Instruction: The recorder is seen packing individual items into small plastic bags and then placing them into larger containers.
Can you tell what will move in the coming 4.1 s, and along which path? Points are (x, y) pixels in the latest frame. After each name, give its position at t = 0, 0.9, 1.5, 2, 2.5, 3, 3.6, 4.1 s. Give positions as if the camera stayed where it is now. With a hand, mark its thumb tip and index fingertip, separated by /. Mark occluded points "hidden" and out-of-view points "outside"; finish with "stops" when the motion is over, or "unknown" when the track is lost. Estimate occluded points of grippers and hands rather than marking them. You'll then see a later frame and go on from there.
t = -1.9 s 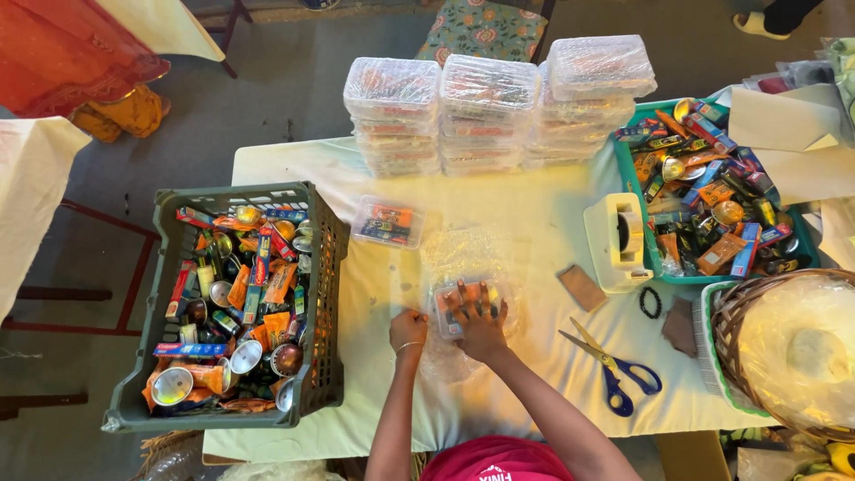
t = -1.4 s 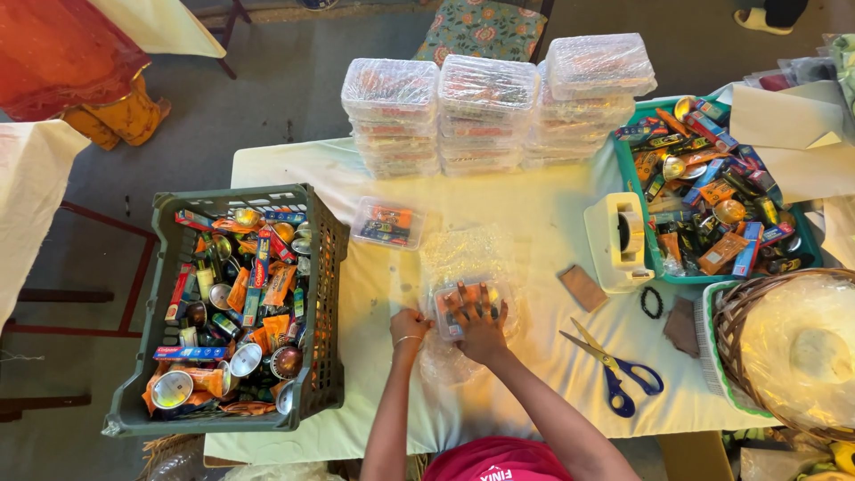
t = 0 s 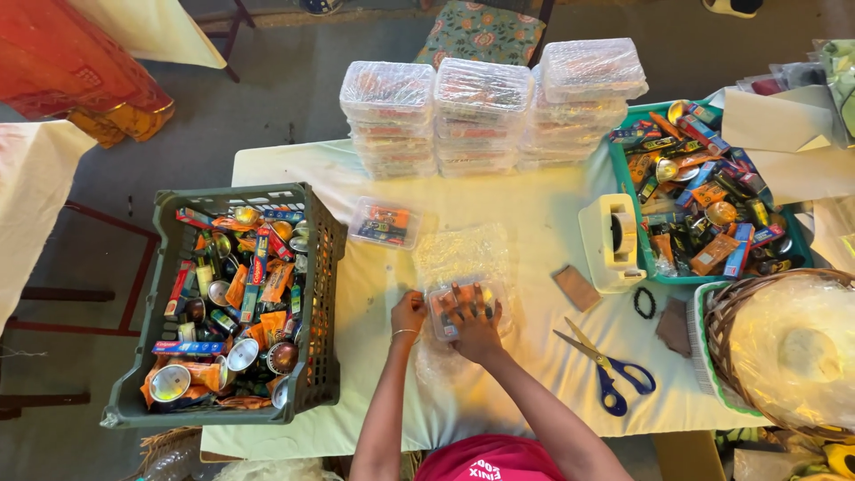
left hand: (426, 303)/(419, 294) (423, 310)/(419, 294) (423, 296)/(413, 293) (426, 291)/(415, 290) (415, 285)/(412, 286) (425, 273)/(414, 271) (493, 392)/(484, 355) (484, 381)/(488, 353)
right hand: (451, 347)/(441, 299) (449, 347)/(439, 300) (449, 347)/(441, 298) (448, 348)/(443, 299) (449, 346)/(445, 298) (451, 345)/(444, 297) (473, 343)/(441, 300) (462, 336)/(433, 292)

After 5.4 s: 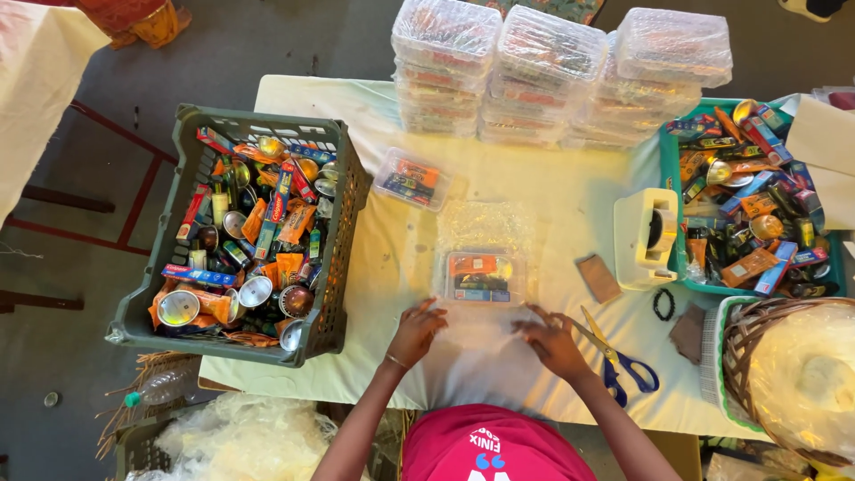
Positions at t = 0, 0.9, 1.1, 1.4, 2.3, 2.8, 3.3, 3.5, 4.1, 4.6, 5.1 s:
clear bubble wrap sheet: (481, 275) (486, 255) (485, 254) (487, 263) (481, 277) (478, 281) (476, 275) (477, 273) (475, 274) stops
left hand: (432, 329)/(444, 324) (448, 264)/(441, 258) (463, 270)/(468, 260) (476, 276)/(481, 260) (453, 261)/(457, 260) (499, 315)/(501, 293) (506, 296)/(499, 274) (498, 296)/(494, 282) (455, 298)/(451, 250) (455, 288)/(464, 282) (458, 307)/(463, 287)
right hand: (526, 340)/(517, 331) (530, 269)/(543, 271) (524, 248)/(536, 228) (500, 225)/(494, 200) (501, 293)/(493, 286) (506, 276)/(499, 270) (507, 280)/(500, 275) (507, 286)/(501, 280) (507, 299)/(499, 288) (505, 304)/(498, 290) (503, 308)/(498, 297)

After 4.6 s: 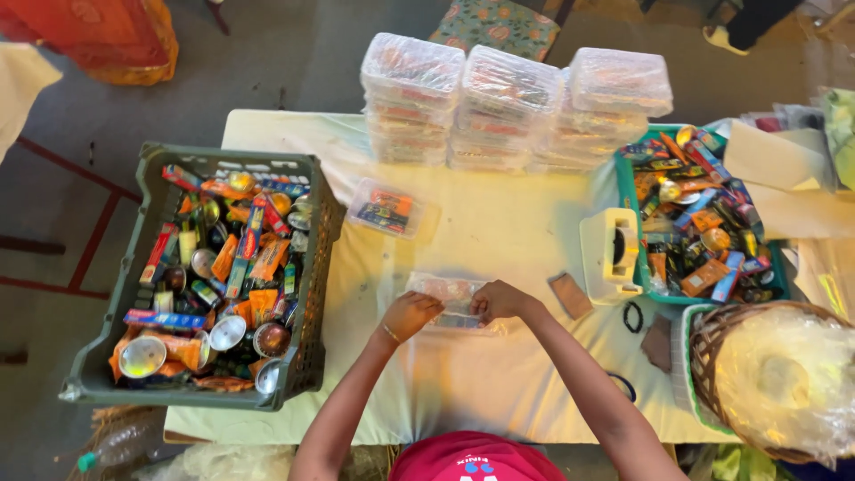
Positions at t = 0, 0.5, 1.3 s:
left hand: (431, 315)/(440, 308) (435, 334)/(439, 314) (444, 326)/(445, 316)
right hand: (481, 328)/(473, 314) (479, 332)/(474, 321) (607, 293)/(627, 278)

